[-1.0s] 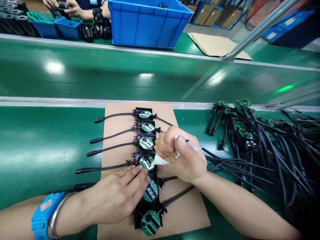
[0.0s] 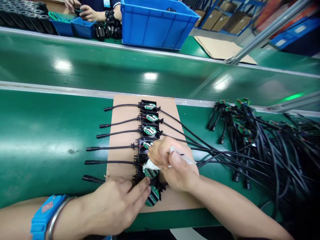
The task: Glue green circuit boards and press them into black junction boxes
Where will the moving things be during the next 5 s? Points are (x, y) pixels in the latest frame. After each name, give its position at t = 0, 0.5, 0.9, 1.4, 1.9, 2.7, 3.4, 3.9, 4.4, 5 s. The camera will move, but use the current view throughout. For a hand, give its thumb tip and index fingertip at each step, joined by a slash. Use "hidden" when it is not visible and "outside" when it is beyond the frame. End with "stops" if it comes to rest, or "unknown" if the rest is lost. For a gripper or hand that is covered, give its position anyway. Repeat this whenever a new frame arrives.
white glue tube: (167, 160) (179, 172) (181, 163) (213, 204) (175, 226) (188, 219) (195, 232) (187, 164) (207, 108) (203, 119)
green circuit board with cables: (153, 196) (153, 196) (153, 196) (152, 198) (147, 200) (149, 198) (153, 201) (159, 207) (159, 207) (162, 205)
left hand: (135, 206)/(151, 189) (133, 203)/(151, 189) (132, 202)/(151, 189) (133, 225)/(148, 211) (132, 228)/(145, 216) (131, 229)/(146, 219) (140, 237)/(155, 223) (199, 153)/(168, 145) (144, 155)/(145, 149) (129, 192)/(130, 192)
right hand: (172, 154)/(168, 165) (186, 165)/(180, 178) (188, 153)/(181, 168) (247, 198)/(222, 208) (184, 237)/(178, 237) (197, 230)/(191, 231) unknown

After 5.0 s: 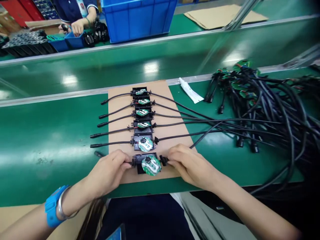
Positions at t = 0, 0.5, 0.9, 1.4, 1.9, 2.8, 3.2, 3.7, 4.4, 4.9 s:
green circuit board with cables: (151, 165) (147, 161) (144, 159) (145, 157) (145, 157) (148, 158) (148, 156) (147, 155) (141, 160) (141, 160)
left hand: (127, 163)/(129, 164) (132, 164)/(134, 164) (132, 165)/(135, 162) (128, 170)/(136, 165) (131, 163)/(135, 162) (138, 170)/(147, 168) (138, 174)/(155, 160) (140, 174)/(155, 159) (128, 141)/(129, 143) (131, 141)/(132, 142)
right hand: (172, 159)/(167, 161) (172, 174)/(171, 184) (161, 174)/(149, 162) (162, 173)/(151, 167) (163, 175)/(150, 167) (161, 159)/(167, 171) (159, 156)/(165, 171) (165, 158)/(164, 163) (169, 146)/(166, 148) (159, 149)/(155, 149)

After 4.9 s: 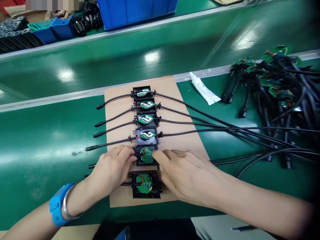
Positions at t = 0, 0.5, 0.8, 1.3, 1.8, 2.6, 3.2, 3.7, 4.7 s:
left hand: (132, 156)/(133, 156) (130, 162)/(136, 159) (132, 162)/(136, 159) (142, 167)/(147, 166) (140, 168)/(155, 161) (143, 170)/(158, 158) (126, 135)/(126, 135) (134, 136)/(134, 134) (132, 138)/(134, 138)
right hand: (167, 168)/(161, 166) (158, 173)/(149, 153) (158, 174)/(149, 154) (169, 169)/(165, 164) (170, 156)/(168, 162) (169, 153)/(165, 162) (175, 140)/(170, 141) (159, 144)/(157, 144) (154, 145)/(151, 145)

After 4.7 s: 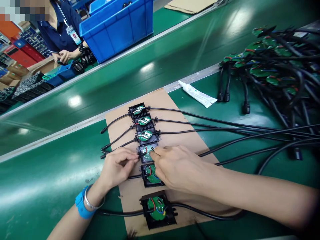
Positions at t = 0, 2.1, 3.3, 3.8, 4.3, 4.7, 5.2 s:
green circuit board with cables: (148, 153) (153, 151) hidden hidden (152, 161) stops
black junction box: (149, 154) (154, 152) hidden hidden (152, 161) stops
left hand: (136, 158)/(138, 158) (148, 165)/(152, 162) unknown
right hand: (158, 163)/(156, 162) (167, 153)/(165, 159) unknown

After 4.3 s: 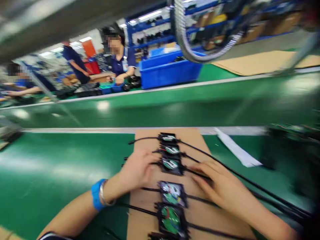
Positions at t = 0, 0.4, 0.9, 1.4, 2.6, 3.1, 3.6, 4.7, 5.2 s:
green circuit board with cables: (170, 164) (175, 162) (175, 169) (172, 168) (172, 167) (167, 163) (170, 168) (175, 171) (175, 173)
black junction box: (171, 167) (171, 167) (171, 167) (172, 169) (171, 169) (171, 169) (170, 169) (175, 172) (175, 174)
left hand: (154, 169)/(162, 163) (157, 163)/(159, 164) (163, 164)/(164, 167) (160, 163)/(162, 167) (159, 164)/(162, 166) (158, 165)/(162, 160) (156, 167)/(162, 164) (171, 178)/(176, 181) (169, 178)/(175, 175)
right hand: (196, 178)/(192, 172) (202, 175)/(194, 173) (194, 178)/(189, 180) (181, 174)/(180, 175) unknown

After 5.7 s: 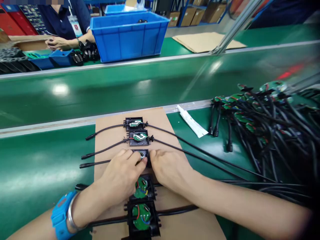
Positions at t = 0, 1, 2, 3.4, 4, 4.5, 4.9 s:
left hand: (131, 168)/(145, 160) (126, 144)/(128, 138) (129, 138)/(130, 135) (120, 142)/(126, 136) (132, 143)/(138, 142) (130, 144)/(136, 147) (128, 147)/(134, 149)
right hand: (158, 160)/(156, 161) (157, 141)/(153, 138) (147, 141)/(143, 140) (143, 146)/(143, 146) (155, 143)/(150, 142) (152, 137)/(150, 140) (151, 137)/(152, 141)

